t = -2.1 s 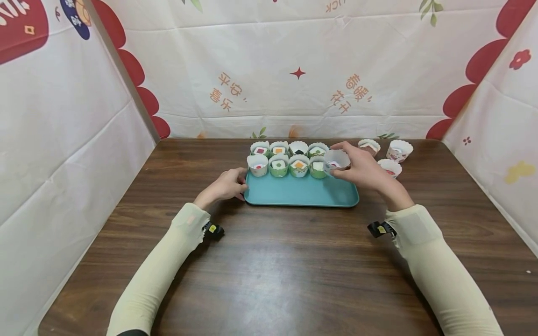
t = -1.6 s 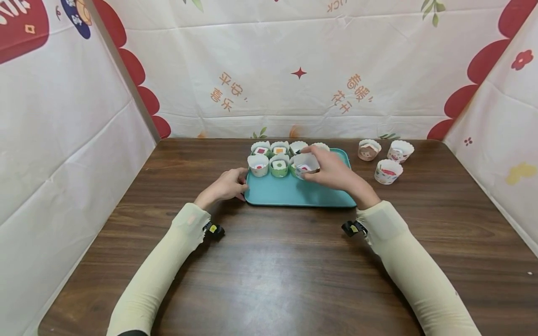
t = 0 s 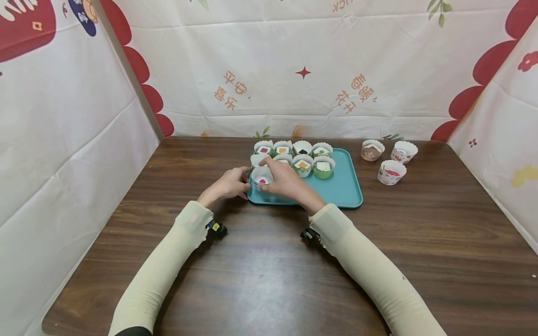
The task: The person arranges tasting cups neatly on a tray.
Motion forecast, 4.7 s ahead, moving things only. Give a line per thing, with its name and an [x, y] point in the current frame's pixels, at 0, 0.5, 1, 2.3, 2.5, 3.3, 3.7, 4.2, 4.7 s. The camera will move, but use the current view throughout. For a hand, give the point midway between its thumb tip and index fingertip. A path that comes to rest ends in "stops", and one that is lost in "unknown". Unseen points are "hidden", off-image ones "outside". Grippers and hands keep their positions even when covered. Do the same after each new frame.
right hand: [267, 176] [269, 180] [269, 180] [272, 178] [274, 174] [294, 163] [317, 156] [349, 153] [378, 153]

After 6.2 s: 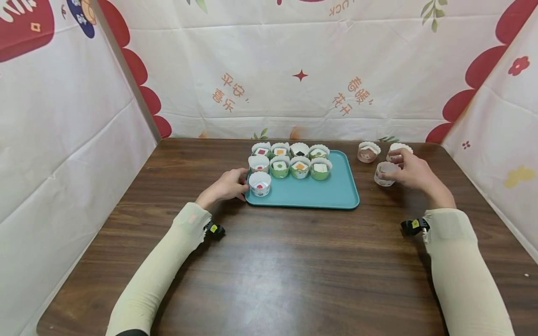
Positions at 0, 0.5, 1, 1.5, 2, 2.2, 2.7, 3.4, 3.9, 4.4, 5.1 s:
white paper cup with red roe sushi: [387, 174] [387, 174] [387, 174] [389, 173] [390, 170] [390, 170] [387, 165] [379, 163] [375, 159] [368, 160] [352, 162]
right hand: [393, 164] [392, 168] [394, 170] [395, 169] [398, 167] [398, 166] [395, 163] [385, 160] [382, 158] [374, 157] [356, 160]

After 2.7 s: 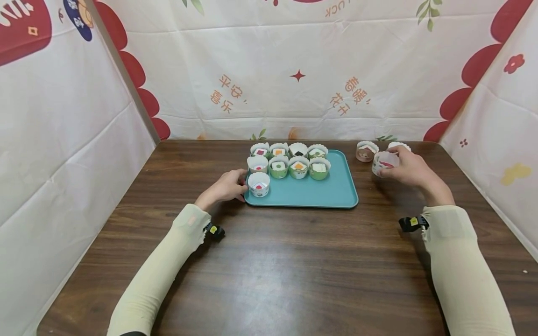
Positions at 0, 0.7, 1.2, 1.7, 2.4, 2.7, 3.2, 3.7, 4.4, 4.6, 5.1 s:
white paper cup with red roe sushi: [385, 164] [377, 161] [373, 158] [365, 159] [349, 162] [343, 163] [333, 163] [308, 166] [293, 169] [288, 172] [285, 177]
right hand: [393, 162] [383, 159] [380, 157] [372, 156] [354, 160] [348, 161] [337, 162] [313, 163] [296, 170] [293, 171] [290, 177]

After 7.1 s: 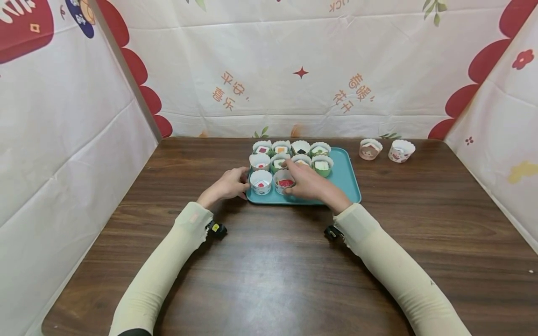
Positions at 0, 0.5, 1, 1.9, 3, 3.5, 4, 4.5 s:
right hand: [290, 177] [291, 176] [294, 175] [326, 147] [373, 130] [393, 129] [414, 134] [414, 147]

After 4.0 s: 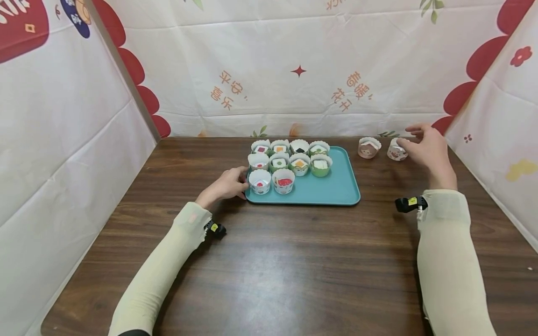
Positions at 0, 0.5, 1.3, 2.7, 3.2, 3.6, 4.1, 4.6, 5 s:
white patterned paper cup with red-dot sushi: [398, 150] [398, 150] [400, 153] [403, 148] [396, 146] [390, 142] [375, 140] [354, 144] [342, 150]
right hand: [412, 132] [412, 145] [412, 160] [418, 144] [405, 141] [398, 138] [383, 136] [362, 140] [349, 147]

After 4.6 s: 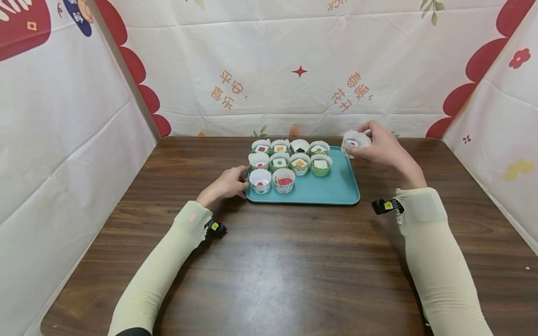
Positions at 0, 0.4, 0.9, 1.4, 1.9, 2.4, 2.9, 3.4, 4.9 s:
white patterned paper cup with red-dot sushi: [355, 144] [343, 149] [332, 157] [320, 164] [313, 173] [309, 177] [306, 179] stops
right hand: [362, 140] [349, 147] [336, 153] [327, 162] [317, 170] [313, 174] [311, 176] [310, 178] [313, 173]

